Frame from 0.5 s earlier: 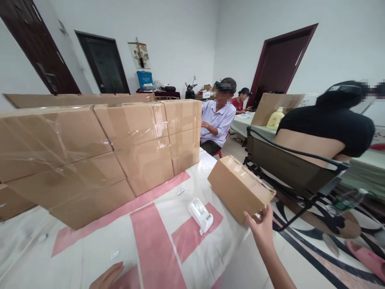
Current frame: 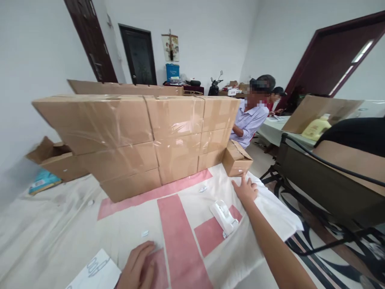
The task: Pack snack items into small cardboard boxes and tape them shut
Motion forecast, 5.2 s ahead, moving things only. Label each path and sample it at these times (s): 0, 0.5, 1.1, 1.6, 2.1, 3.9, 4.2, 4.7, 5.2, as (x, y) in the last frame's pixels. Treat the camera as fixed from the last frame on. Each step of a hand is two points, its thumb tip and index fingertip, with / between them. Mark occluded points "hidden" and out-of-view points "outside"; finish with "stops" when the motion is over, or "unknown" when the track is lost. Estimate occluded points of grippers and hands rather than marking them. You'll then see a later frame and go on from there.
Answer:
cardboard box with torn flaps: hidden (0, 168) (27, 159) (49, 156) (42, 159) (158, 224) (162, 207) (151, 212) (172, 275)
blue and yellow snack packet: (45, 181) (45, 181) (45, 181) (45, 181) (34, 178) (156, 278) (163, 266) (156, 277) (207, 234)
left hand: (151, 260)/(155, 247) (40, 264)/(48, 250) (46, 191)/(23, 188) (49, 190)/(38, 186) (19, 189)/(4, 185) outside outside/(80, 266) (131, 231)/(132, 227) outside
right hand: (234, 180)/(245, 175) (196, 171)/(203, 179) (29, 169)/(43, 152) (39, 167)/(60, 165) (41, 174)/(60, 171) (192, 255)/(189, 253) (196, 247)/(194, 226) (171, 277)/(165, 260) (194, 245)/(189, 226)

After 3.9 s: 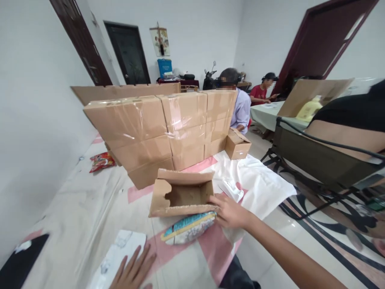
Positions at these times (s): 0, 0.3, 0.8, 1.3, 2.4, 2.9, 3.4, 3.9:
cardboard box with torn flaps: (183, 195) (184, 183) (176, 187) (202, 219) (195, 228) (206, 225) (169, 231) (168, 228)
blue and yellow snack packet: (188, 229) (192, 222) (188, 230) (227, 180) (188, 243) (154, 245) stops
left hand: (138, 278)/(149, 254) (128, 249)/(132, 227) (166, 199)/(165, 198) (188, 253)/(188, 252) (168, 276)/(153, 254) (173, 272)/(159, 251) outside/(97, 279) outside/(96, 283)
right hand: (212, 214)/(209, 213) (213, 208)/(210, 194) (198, 230)/(192, 221) (217, 192)/(211, 185) (199, 226)/(205, 224) (213, 216)/(219, 219) (191, 203)/(196, 214) (184, 206)/(192, 215)

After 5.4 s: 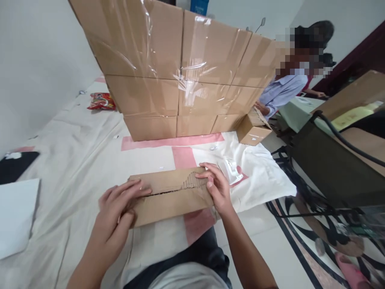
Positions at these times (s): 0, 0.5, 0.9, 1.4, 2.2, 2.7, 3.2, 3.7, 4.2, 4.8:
cardboard box with torn flaps: (170, 195) (172, 177) (163, 177) stops
right hand: (207, 182)/(204, 165) (237, 183)/(237, 171) (243, 180)/(244, 174) (241, 169)/(236, 173) (235, 166)/(238, 176) (240, 171)/(238, 177) (244, 170)/(242, 176) (238, 172)/(237, 184) (238, 179)/(242, 189) (240, 185)/(237, 185)

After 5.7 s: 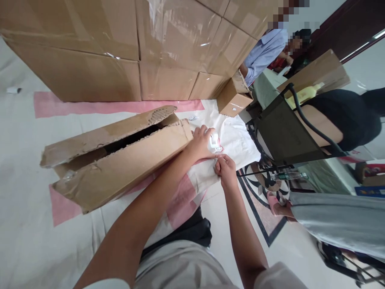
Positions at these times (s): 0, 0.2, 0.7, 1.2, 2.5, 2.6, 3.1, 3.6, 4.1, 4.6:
left hand: (217, 155)/(214, 132) (216, 155)/(214, 132) (216, 142)/(209, 134) stops
right hand: (218, 154)/(218, 159) (218, 153)/(218, 158) (218, 154)/(218, 160) (220, 154)/(219, 158) (220, 158)/(220, 160) (220, 158)/(220, 160) (219, 160)/(220, 163) (219, 159)/(219, 163) (215, 159)/(218, 163) (218, 162)/(220, 166)

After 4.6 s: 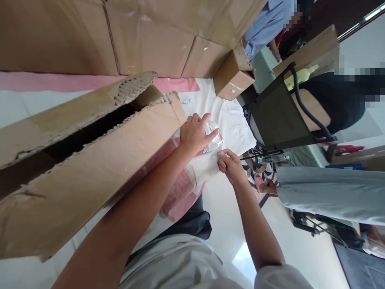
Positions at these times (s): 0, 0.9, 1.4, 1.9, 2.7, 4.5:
cardboard box with torn flaps: (84, 157) (84, 157) (95, 146) (94, 144) (85, 145) (110, 129)
strip of clear tape: (221, 146) (152, 198) (34, 179) (58, 141) (41, 138) hidden
left hand: (215, 128)/(210, 117) (135, 228)/(146, 242) unknown
right hand: (219, 151)/(220, 155) (184, 192)/(171, 182) (125, 126)/(99, 103) (132, 119)/(107, 104) (135, 120)/(114, 106) outside

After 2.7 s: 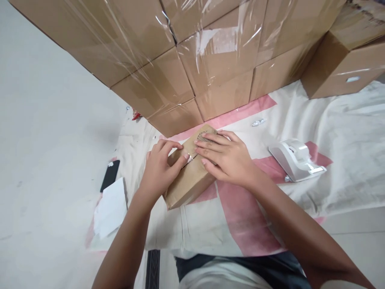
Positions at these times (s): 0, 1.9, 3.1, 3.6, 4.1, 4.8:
cardboard box with torn flaps: (188, 167) (199, 156) stops
white sticker sheet: (112, 207) (81, 221) (154, 227) (150, 230) (156, 227) (161, 230)
strip of clear tape: (176, 165) hidden (159, 185) stops
left hand: (186, 154)/(183, 149) (84, 235)/(92, 223) (136, 250)/(131, 238) (136, 227)/(134, 220) (141, 241)/(148, 235) (150, 237)/(153, 246)
right hand: (202, 158)/(194, 151) (161, 222)/(160, 214) (151, 244)/(146, 232) (153, 246)/(143, 242) (155, 235)/(155, 229) (157, 225)/(155, 224)

